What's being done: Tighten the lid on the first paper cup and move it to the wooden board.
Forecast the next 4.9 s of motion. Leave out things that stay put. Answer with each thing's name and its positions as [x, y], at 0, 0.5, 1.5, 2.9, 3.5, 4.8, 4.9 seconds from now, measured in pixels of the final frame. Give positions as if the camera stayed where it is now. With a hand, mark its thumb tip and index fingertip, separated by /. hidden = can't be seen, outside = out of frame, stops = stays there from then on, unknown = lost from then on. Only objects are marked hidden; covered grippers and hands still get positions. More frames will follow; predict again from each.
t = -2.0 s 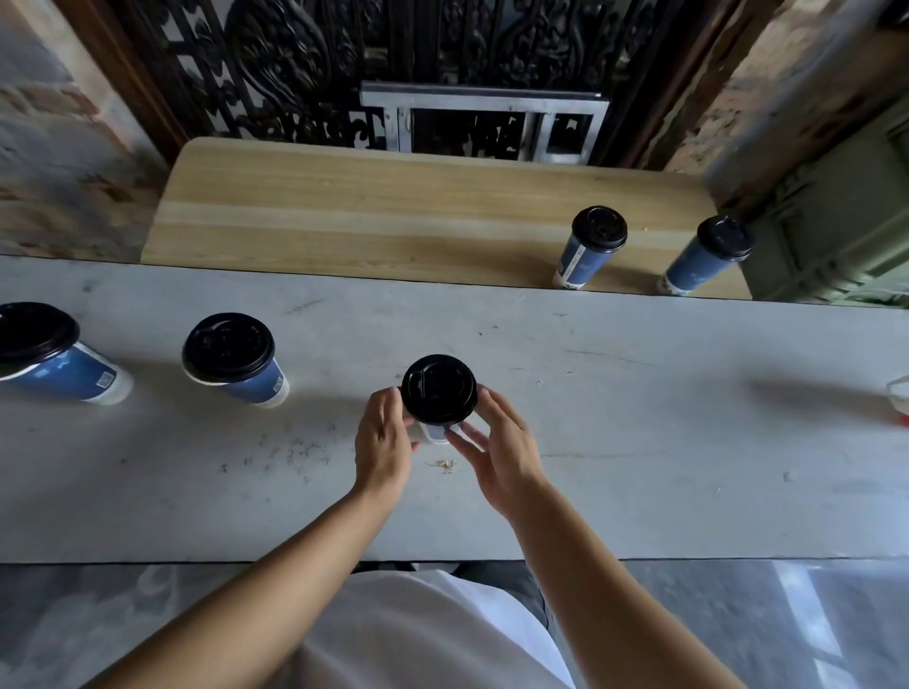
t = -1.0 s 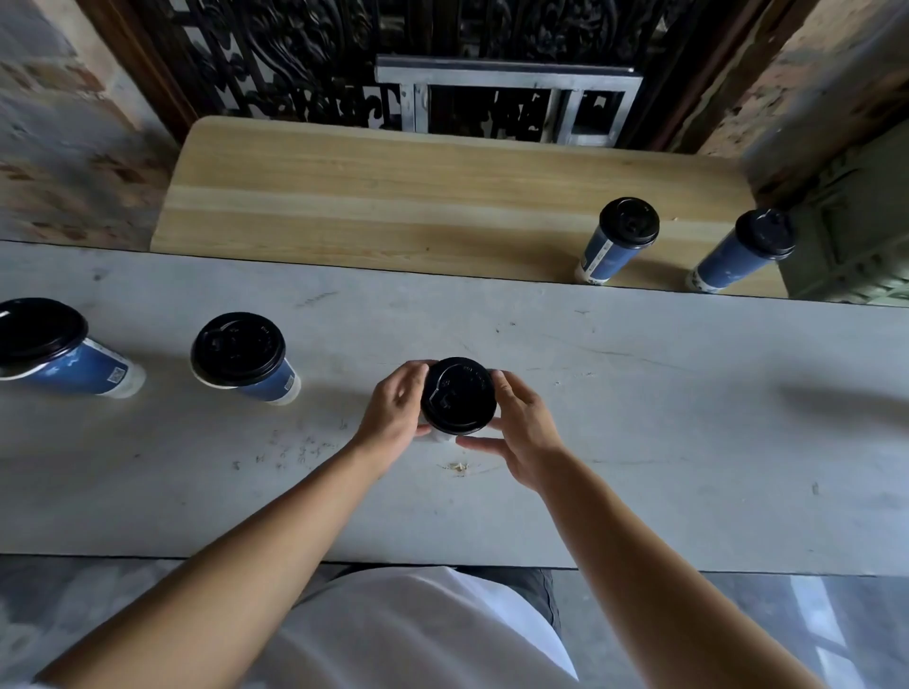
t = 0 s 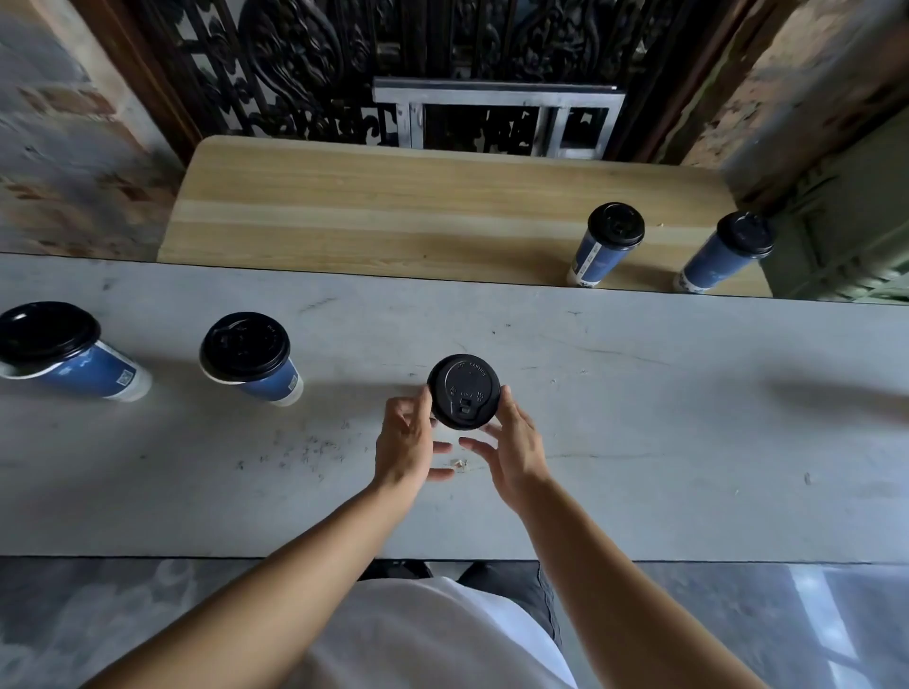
blue paper cup with black lid: [463, 393] [448, 381] [529, 345] [492, 281] [494, 274] [445, 234] [446, 234]
left hand: [422, 382]/[428, 402] [404, 370]/[419, 383] [462, 361]/[473, 382] [450, 422]/[381, 419] stops
right hand: [499, 388]/[467, 389] [486, 361]/[451, 378] [522, 369]/[501, 316] [494, 300]/[470, 291] [498, 294]/[474, 286] [436, 267]/[459, 230] [438, 272]/[460, 239]

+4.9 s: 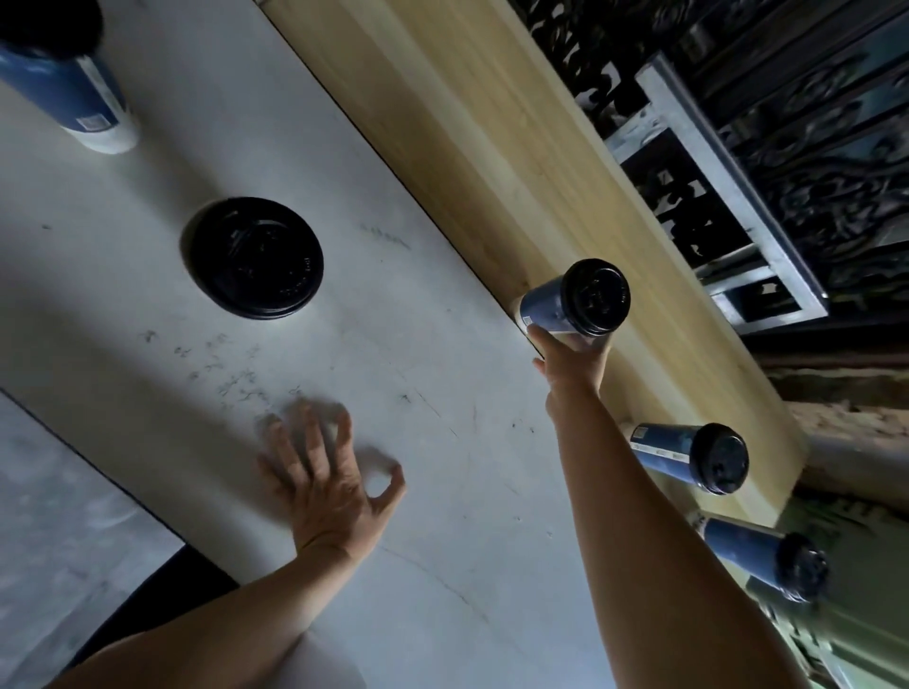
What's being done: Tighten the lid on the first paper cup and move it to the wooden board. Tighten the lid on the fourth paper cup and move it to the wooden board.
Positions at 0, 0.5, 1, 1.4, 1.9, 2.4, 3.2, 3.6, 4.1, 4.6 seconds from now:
left hand: [393, 473]/[338, 413] [346, 513]/[336, 469] [173, 567]/[183, 553] [194, 351]/[212, 228] [238, 311]/[269, 226] [239, 191]/[263, 218] [249, 187]/[259, 211] [251, 191]/[269, 212] [215, 202]/[228, 224] [228, 189]/[254, 212]
right hand: [526, 329]/[576, 315] [456, 542]/[453, 524] [250, 590]/[260, 570] [223, 256]/[287, 190] [223, 274]/[252, 187] [205, 267]/[244, 179] [305, 278]/[284, 260] [312, 285]/[293, 265] stops

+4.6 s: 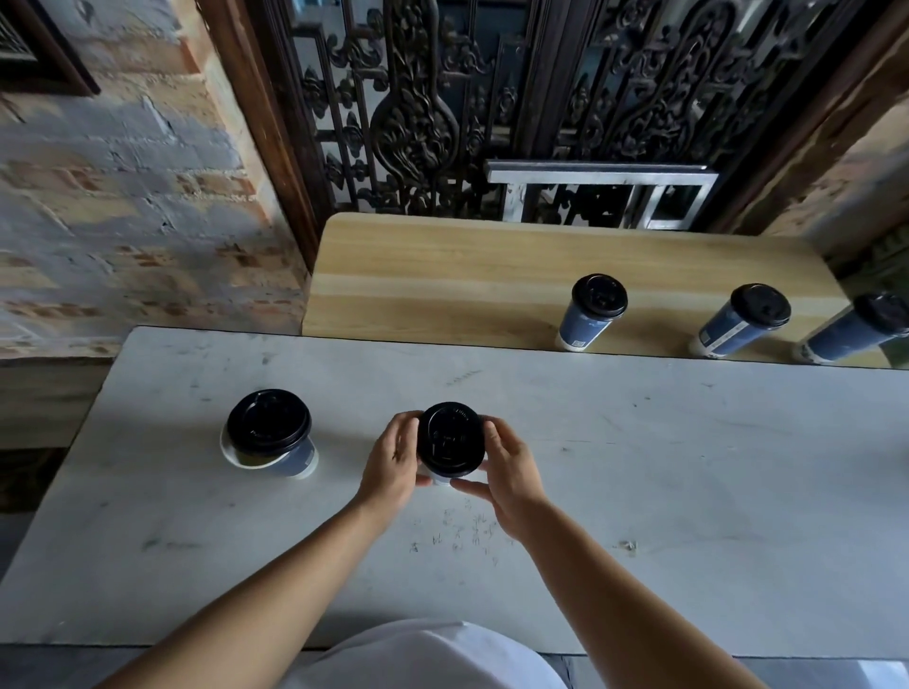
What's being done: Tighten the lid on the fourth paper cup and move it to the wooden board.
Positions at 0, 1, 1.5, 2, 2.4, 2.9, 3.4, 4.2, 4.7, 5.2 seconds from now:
blue paper cup with black lid: [449, 442] [446, 457] [441, 445] [444, 450] [440, 437] [455, 446] [536, 450] [530, 366] [471, 313] [447, 305]
left hand: [412, 418]/[430, 417] [409, 417]/[419, 443] [403, 416]/[426, 426] [401, 421]/[414, 437] [403, 407]/[418, 420] [411, 431]/[432, 431] [501, 442]/[519, 458] [485, 428]/[482, 433] [473, 500]/[419, 491] [468, 500]/[422, 491]
right hand: [486, 423]/[463, 423] [481, 427]/[457, 435] [484, 428]/[460, 431] [480, 428]/[448, 435] [475, 410]/[450, 421] [490, 435]/[461, 436] [568, 429]/[541, 430] [547, 398]/[491, 324] [498, 325]/[428, 341] [482, 334]/[412, 340]

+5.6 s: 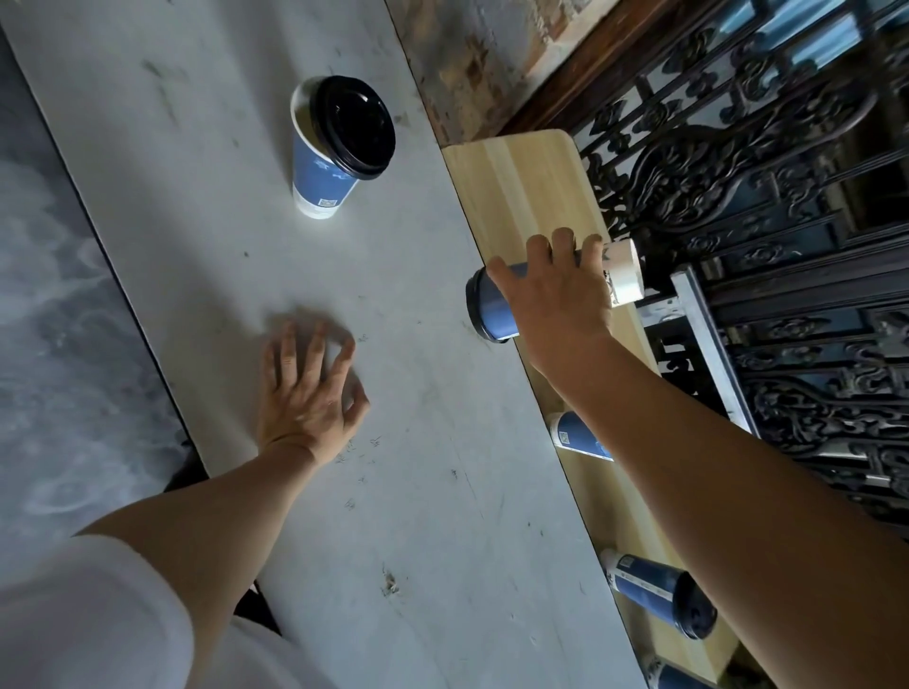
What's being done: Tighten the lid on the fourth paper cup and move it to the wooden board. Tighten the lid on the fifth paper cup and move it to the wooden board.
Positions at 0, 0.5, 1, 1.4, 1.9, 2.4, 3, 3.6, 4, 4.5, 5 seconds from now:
blue paper cup with black lid: [551, 288] [553, 282] [563, 292] [572, 309] [566, 320] stops
blue paper cup with black lid: [337, 148] [337, 148] [337, 148] [337, 148] [337, 148] [337, 148] [337, 148] [337, 148] [328, 117] [310, 123] [313, 141]
left hand: [357, 395]/[343, 344] [357, 394]/[344, 344] [355, 392]/[341, 343] [352, 390]/[337, 343] [354, 394]/[338, 345] [353, 401]/[341, 350] [296, 361]/[290, 365] [259, 147]/[283, 104] [291, 164]/[359, 114] [278, 178]/[334, 128] [313, 108]/[334, 131]
right hand: [546, 333]/[507, 260] [544, 324]/[506, 259] [533, 303]/[577, 290] [536, 315]/[577, 317] [525, 324]/[565, 330] [482, 392]/[493, 387] [320, 453]/[332, 445] [413, 146]/[426, 170] [313, 122]/[381, 114] [291, 123]/[371, 93] [284, 165]/[357, 117]

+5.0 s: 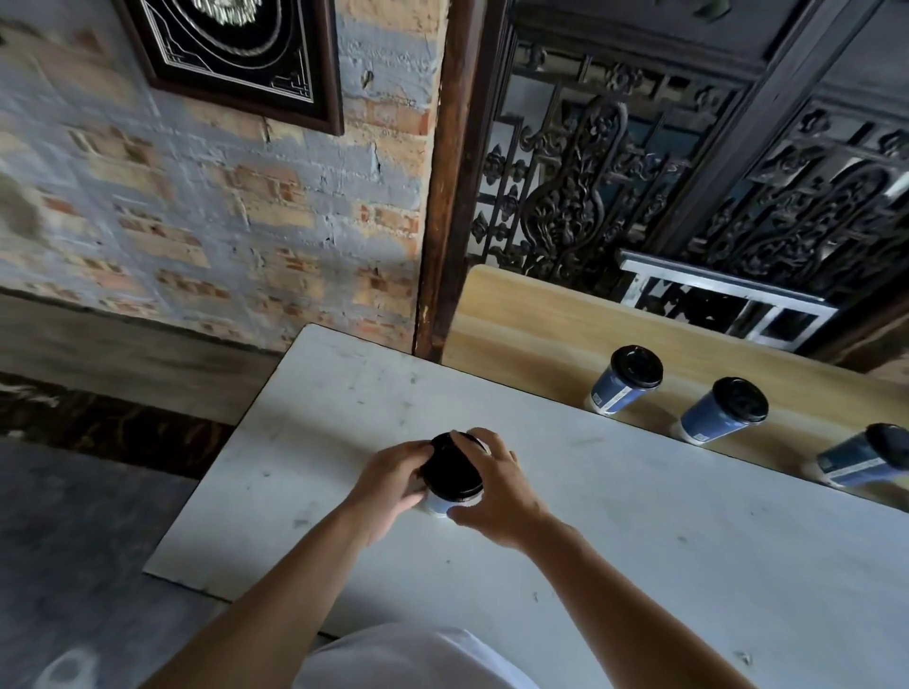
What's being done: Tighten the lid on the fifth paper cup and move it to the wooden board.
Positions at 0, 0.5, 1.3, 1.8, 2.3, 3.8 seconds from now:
blue paper cup with black lid: [452, 473] [454, 470] [469, 474] [483, 483] [485, 481] [503, 485]
left hand: [431, 456]/[446, 452] [422, 452]/[440, 444] [434, 451]/[450, 452] [446, 459]/[453, 474] [451, 455]/[464, 470] [470, 453]/[495, 458]
right hand: [455, 503]/[451, 433] [488, 462]/[467, 453] [507, 465]/[477, 463] [520, 456]/[487, 462] [525, 458]/[490, 480] [539, 473]/[508, 472]

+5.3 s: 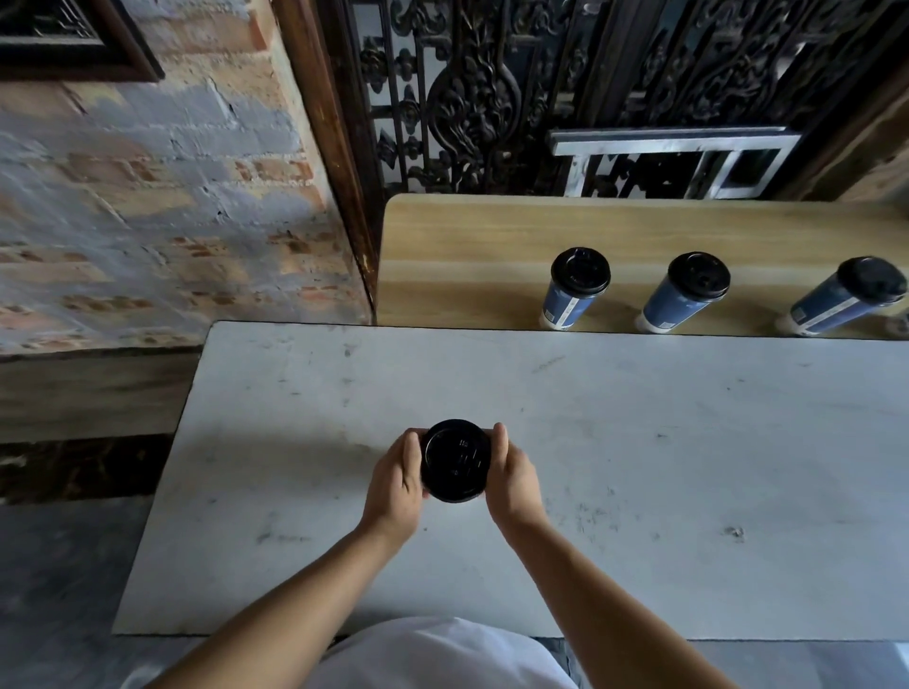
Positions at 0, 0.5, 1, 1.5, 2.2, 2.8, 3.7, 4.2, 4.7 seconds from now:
blue paper cup with black lid: [456, 460] [469, 477] [519, 356] [471, 325] [491, 326] [495, 342] [528, 378] [461, 300] [460, 268]
left hand: [411, 429]/[440, 443] [408, 427]/[442, 456] [417, 490]/[368, 454] [413, 486]/[371, 455] [410, 485]/[371, 452] [408, 486]/[370, 451] [394, 471]/[357, 446] [393, 469]/[352, 446] [387, 470]/[348, 449]
right hand: [499, 425]/[462, 439] [444, 491]/[460, 432] [521, 384]/[479, 348] [456, 343]/[438, 317] [485, 348]/[458, 321] [487, 361]/[460, 332] [512, 393]/[504, 370] [433, 326]/[455, 286] [449, 298]/[464, 272]

